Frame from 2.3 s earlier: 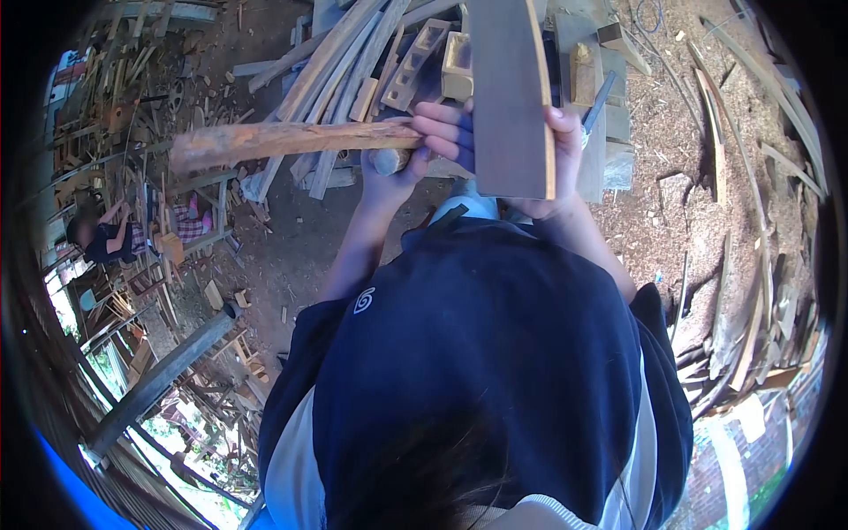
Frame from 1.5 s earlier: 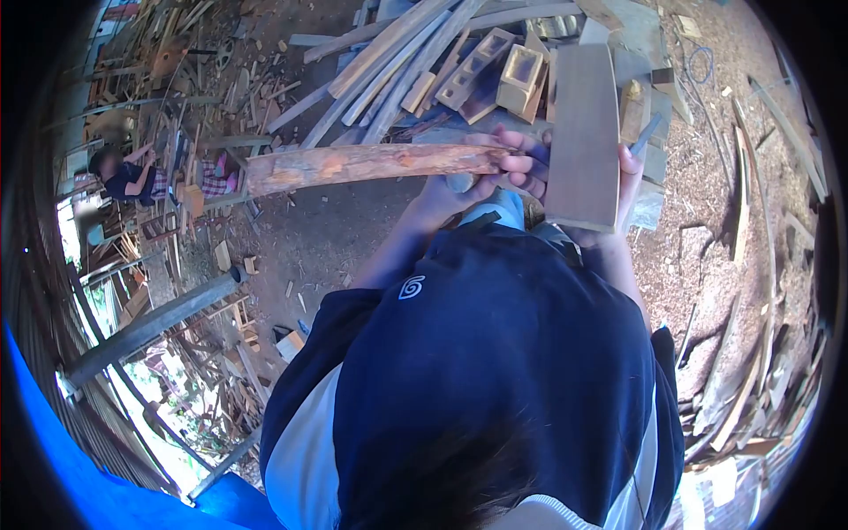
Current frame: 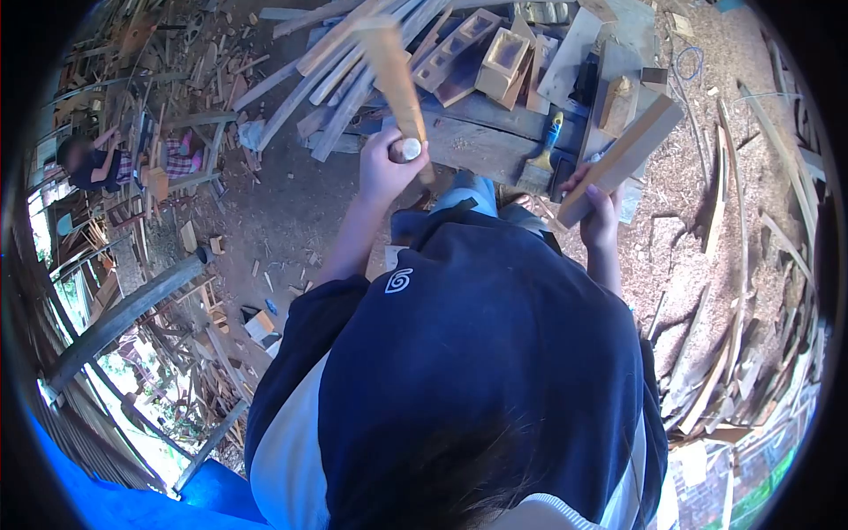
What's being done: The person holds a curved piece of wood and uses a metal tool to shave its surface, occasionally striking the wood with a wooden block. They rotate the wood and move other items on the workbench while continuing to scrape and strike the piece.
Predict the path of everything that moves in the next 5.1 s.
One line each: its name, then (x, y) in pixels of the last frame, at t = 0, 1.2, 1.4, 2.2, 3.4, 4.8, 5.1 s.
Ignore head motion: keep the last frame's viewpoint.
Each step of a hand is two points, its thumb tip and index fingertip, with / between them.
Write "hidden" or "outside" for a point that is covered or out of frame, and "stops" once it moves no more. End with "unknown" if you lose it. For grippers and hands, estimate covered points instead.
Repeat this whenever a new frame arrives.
curved reddish wood strip: (395, 86) (433, 135) (431, 137) (435, 145) stops
chisel with wooden handle: (408, 150) (452, 139) (463, 143) (466, 97) (502, 115) hidden (487, 117)
flat wooden block: (620, 160) (566, 172) (579, 177) (596, 204) (601, 219) (507, 133) (585, 168)
left hand: (425, 147)/(412, 134) (452, 146)/(454, 128) (459, 150)/(462, 135) (487, 83)/(481, 100) (522, 109)/(507, 119) (515, 129)/(515, 112) (510, 121)/(501, 117)
right hand: (591, 186)/(584, 164) (543, 191)/(557, 183) (557, 196)/(568, 187) (577, 224)/(585, 214) (583, 238)/(597, 225) (518, 172)/(553, 134) (569, 145)/(603, 131)

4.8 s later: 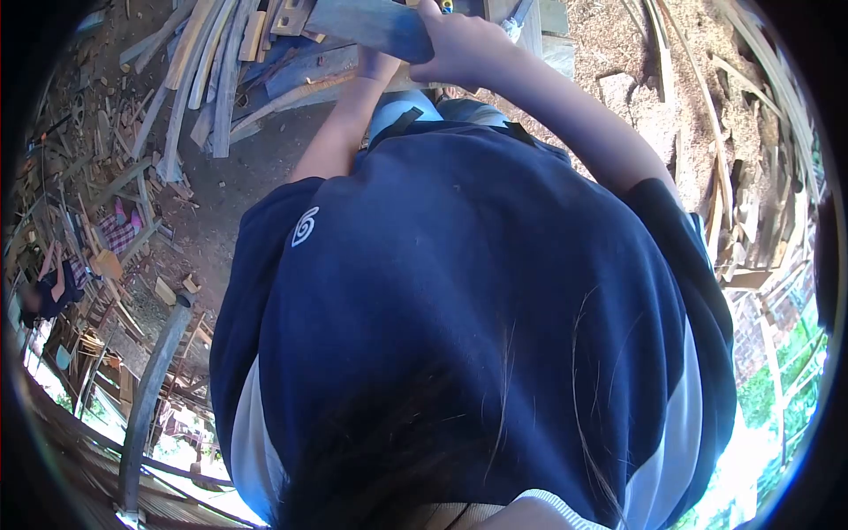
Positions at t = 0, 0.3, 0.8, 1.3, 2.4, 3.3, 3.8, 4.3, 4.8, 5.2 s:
chisel with wooden handle: hidden (357, 25) (362, 29) (365, 34) hidden (413, 107) (310, 92) (310, 76) (343, 56) (382, 74)
flat wooden block: (371, 24) (478, 15) (477, 25) (469, 28) (375, 33) (472, 64) (473, 77) (476, 79) (471, 81) (468, 78)
left hand: (398, 26)/(390, 8) (385, 18)/(372, 18) (388, 26)/(374, 26) (391, 29)/(380, 30) (408, 35)/(403, 23) (424, 103)/(421, 93) (340, 67)/(329, 76) (333, 59)/(322, 65) (345, 69)/(334, 51) (380, 85)/(369, 69)
right hand: (401, 59)/(430, 4) outside (457, 40)/(493, 21) (448, 46)/(483, 21) (405, 86)/(438, 38) (468, 93)/(502, 81) (470, 102)/(502, 94) (473, 105)/(505, 96) (468, 109)/(504, 98) (466, 108)/(498, 99)

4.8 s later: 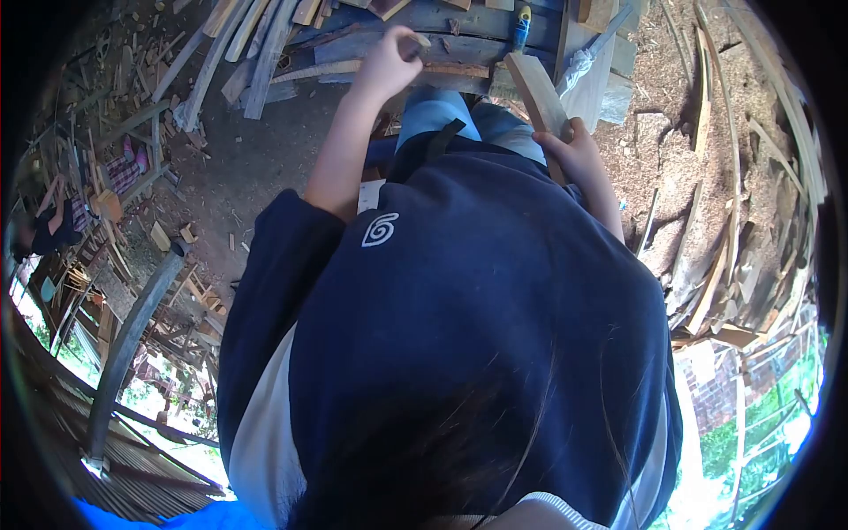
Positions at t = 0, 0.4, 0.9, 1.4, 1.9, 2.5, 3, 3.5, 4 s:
curved reddish wood strip: (358, 66) (358, 66) (354, 61) (340, 56) (329, 58) (341, 55) (343, 52) (342, 54) (331, 71)
chisel with wooden handle: (415, 45) (445, 70) (331, 68) (356, 59) (355, 50) (372, 44) (355, 44) (339, 71) (338, 86)
flat wooden block: (541, 107) (536, 102) (517, 88) (501, 76) (474, 70) (447, 85) (446, 84) (493, 59) (428, 31)
left hand: (415, 59)/(406, 36) (441, 81)/(432, 62) (349, 70)/(328, 57) (367, 60)/(351, 57) (364, 53)/(352, 52) (376, 55)/(362, 53) (365, 49)/(357, 49) (336, 81)/(335, 59) (332, 92)/(331, 80)
right hand: (534, 136)/(565, 130) (530, 134)/(558, 129) (510, 117)/(544, 110) (489, 109)/(528, 104) (465, 104)/(506, 98) (445, 119)/(486, 102) (446, 123)/(488, 97) (501, 102)/(532, 79) (463, 56)/(454, 12)

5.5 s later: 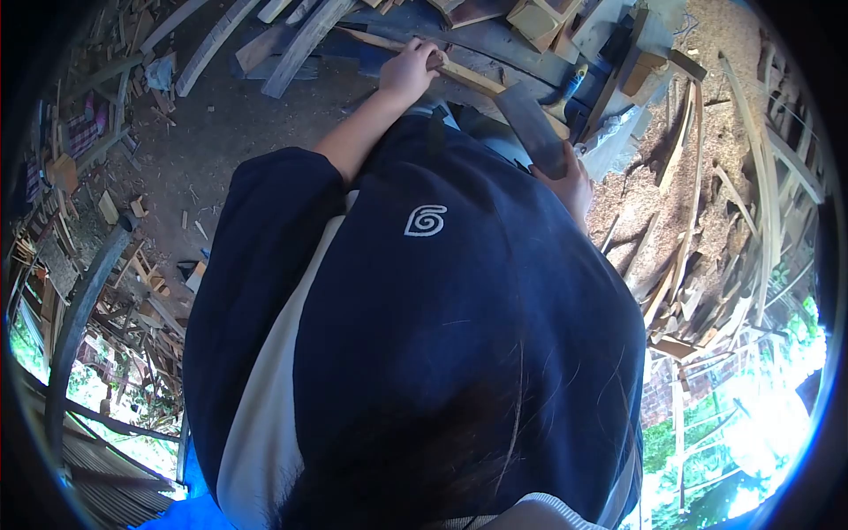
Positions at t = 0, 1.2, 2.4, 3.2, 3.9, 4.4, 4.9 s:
curved reddish wood strip: (448, 66) (489, 64) (520, 88) (520, 84) (516, 85) hidden hidden
chisel with wooden handle: (435, 60) (459, 65) hidden hidden hidden hidden hidden
flat wooden block: (533, 130) (563, 149) (577, 161) (578, 163) (573, 168) stops
left hand: (439, 73)/(432, 53) (464, 73)/(456, 57) (507, 38)/(501, 52) (503, 48)/(493, 43) (500, 23)/(495, 31) (485, 21)/(479, 19) (499, 26)/(493, 23)
right hand: (532, 170)/(566, 140) (558, 187)/(591, 164) (575, 196)/(602, 170) (575, 198)/(602, 174) (571, 203)/(598, 179) stops

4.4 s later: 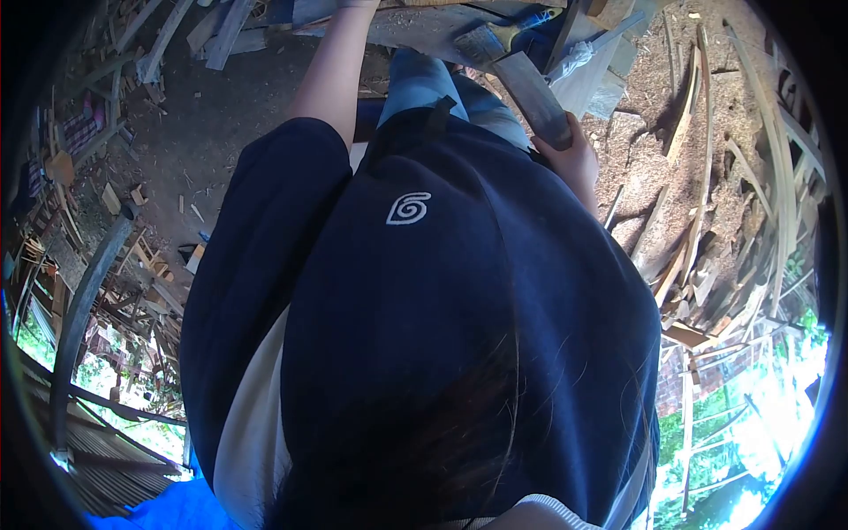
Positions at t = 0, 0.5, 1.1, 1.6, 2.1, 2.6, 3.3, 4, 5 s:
curved reddish wood strip: hidden hidden (439, 7) (431, 17) (392, 9) (363, 26) (416, 7) (412, 6) (407, 8)
chisel with wooden handle: hidden hidden hidden outside (369, 0) (323, 18) (398, 11) (406, 13) outside
flat wooden block: (534, 101) (535, 102) (533, 98) (530, 84) (522, 78) (507, 74) (538, 65) (512, 46) (485, 43)
left hand: outside outside outside (419, 18)/outside (368, 14)/outside (324, 28)/(315, 15) (390, 19)/(383, 8) (397, 19)/(391, 8) outside
right hand: (533, 141)/(568, 114) (535, 142)/(569, 115) (534, 137)/(568, 111) (531, 127)/(566, 99) (526, 121)/(559, 90) (515, 120)/(548, 86) (527, 99)/(568, 96) (503, 82)/(547, 72) (488, 82)/(522, 46)

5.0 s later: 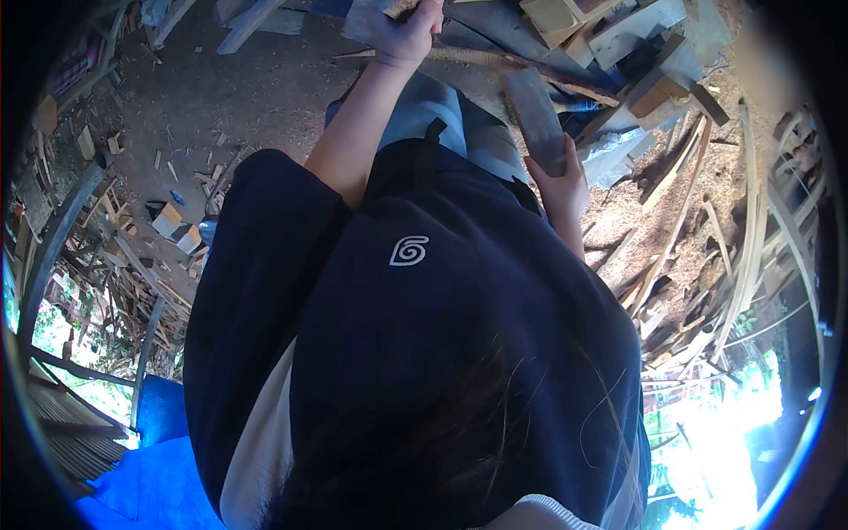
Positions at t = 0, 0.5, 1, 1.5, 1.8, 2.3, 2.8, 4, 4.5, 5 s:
chisel with wooden handle: (401, 7) (382, 16) (363, 26) (345, 36) (387, 30) (401, 33) (406, 36) (406, 43) stops
left hand: outside/(422, 9) outside/(427, 1) outside (382, 9)/(369, 24) (416, 7)/(396, 22) (429, 8)/(412, 25) (434, 12)/(414, 25) (436, 23)/(418, 36) (441, 23)/(423, 34) (437, 26)/(424, 45)

